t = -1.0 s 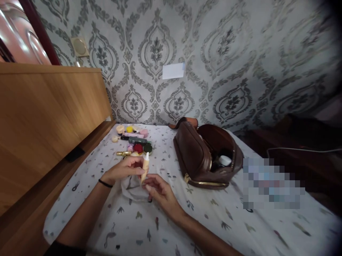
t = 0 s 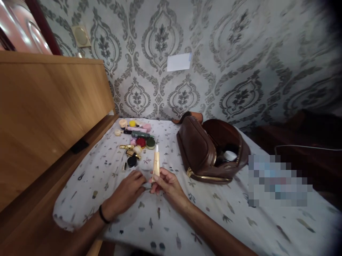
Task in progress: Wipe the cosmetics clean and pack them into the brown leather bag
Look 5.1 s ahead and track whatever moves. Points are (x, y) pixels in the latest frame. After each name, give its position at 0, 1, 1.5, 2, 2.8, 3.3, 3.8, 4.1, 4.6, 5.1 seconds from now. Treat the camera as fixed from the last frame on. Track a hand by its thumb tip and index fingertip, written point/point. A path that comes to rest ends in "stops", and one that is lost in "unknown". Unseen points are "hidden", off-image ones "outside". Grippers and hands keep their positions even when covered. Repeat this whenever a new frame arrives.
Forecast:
shiny metallic tube cap: (126, 166) (125, 165) (131, 146) (138, 150) (140, 152) (142, 152) (142, 154) (142, 155) stops
white wiping cloth: (145, 178) (143, 185) stops
left hand: (146, 187)/(150, 186) (124, 170)/(123, 170) (128, 141)/(127, 143) (138, 146)/(137, 149) (139, 147)/(138, 151) (139, 149)/(141, 148) (141, 152)/(141, 149) (140, 149)/(140, 152) (141, 150)/(141, 154) (142, 151)/(141, 156)
right hand: (154, 175)/(152, 176) (155, 173)/(152, 174) (160, 169)/(157, 180) (163, 167)/(157, 174) (160, 168)/(158, 178) stops

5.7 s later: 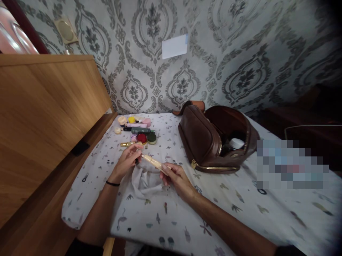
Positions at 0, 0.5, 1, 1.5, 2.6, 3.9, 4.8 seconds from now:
beige cosmetic tube: (154, 163) (154, 164) (156, 168) (156, 167) (159, 168) (162, 165) (153, 170)
shiny metallic tube cap: (142, 155) (142, 156) (147, 160) (148, 160) (147, 158) (155, 146) (145, 148)
white wiping cloth: (146, 181) (146, 181) (146, 181) (146, 181) (146, 181) (154, 167) (143, 159)
left hand: (142, 149)/(143, 150) (143, 150)/(142, 154) (150, 158)/(148, 157) (149, 157)/(149, 155) (140, 149)/(143, 157) (165, 171)/(164, 180) (151, 155)/(152, 157)
right hand: (162, 165)/(160, 174) (162, 165)/(161, 175) (157, 168)/(158, 176) (158, 167)/(156, 175) (157, 170)/(160, 177) (164, 166)/(166, 165) (156, 174)/(153, 178)

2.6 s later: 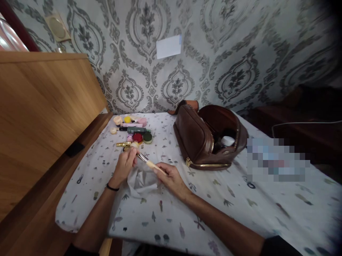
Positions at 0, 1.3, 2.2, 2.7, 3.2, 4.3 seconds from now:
beige cosmetic tube: (154, 167) (157, 163) (148, 169) (154, 167) (157, 160) (157, 162)
shiny metallic tube cap: (143, 157) (150, 145) (140, 147) (143, 148) (150, 141) (147, 143)
white wiping cloth: (142, 182) (149, 166) (139, 159) (142, 161) (149, 165) (138, 174)
left hand: (135, 148)/(139, 157) (160, 170)/(159, 178) (146, 155)/(147, 156) (150, 158)/(151, 160) (160, 166)/(161, 179) (152, 146)/(150, 138)
right hand: (152, 169)/(155, 176) (158, 164)/(161, 164) (151, 173)/(148, 177) (149, 176)/(159, 176) (155, 168)/(157, 176) (153, 172)/(159, 178)

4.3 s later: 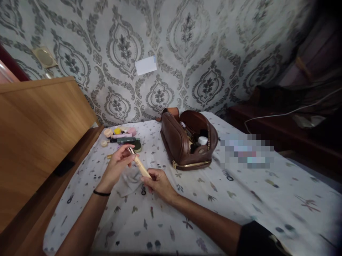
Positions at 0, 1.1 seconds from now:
beige cosmetic tube: (142, 169) (198, 124)
shiny metallic tube cap: (132, 151) (190, 105)
left hand: (136, 154)/(135, 147) (198, 111)/(194, 100)
right hand: (139, 178)/(147, 184) (151, 187)/(154, 189)

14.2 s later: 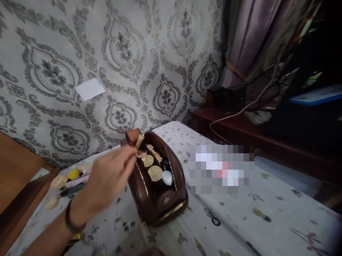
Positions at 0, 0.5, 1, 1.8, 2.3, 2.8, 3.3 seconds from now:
slim gold cosmetic tube: hidden (56, 228) (56, 228) (56, 228) (56, 228) (53, 231) (52, 234)

